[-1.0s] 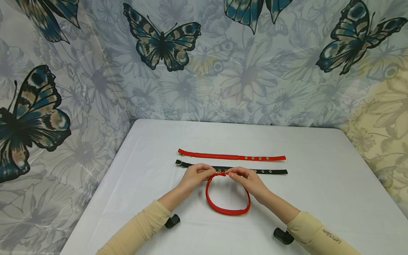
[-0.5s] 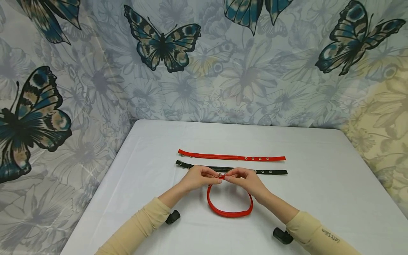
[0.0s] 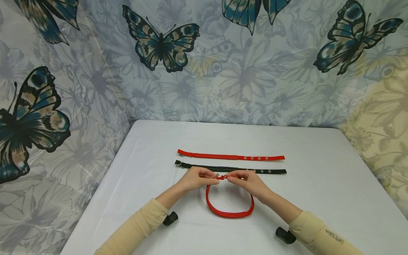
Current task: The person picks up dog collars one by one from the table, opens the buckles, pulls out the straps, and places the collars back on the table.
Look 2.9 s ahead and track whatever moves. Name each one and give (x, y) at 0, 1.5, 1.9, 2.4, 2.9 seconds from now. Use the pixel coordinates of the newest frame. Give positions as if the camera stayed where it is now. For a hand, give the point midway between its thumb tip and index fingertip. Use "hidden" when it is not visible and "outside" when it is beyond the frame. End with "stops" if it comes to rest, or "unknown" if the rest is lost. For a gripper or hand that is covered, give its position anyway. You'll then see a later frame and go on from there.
red dog collar: (229, 215) (228, 203) (233, 184) (234, 184) (235, 187)
left hand: (223, 180) (198, 166) (192, 171) (188, 180) (189, 185)
right hand: (232, 179) (273, 173) (291, 177) (291, 183) (289, 188)

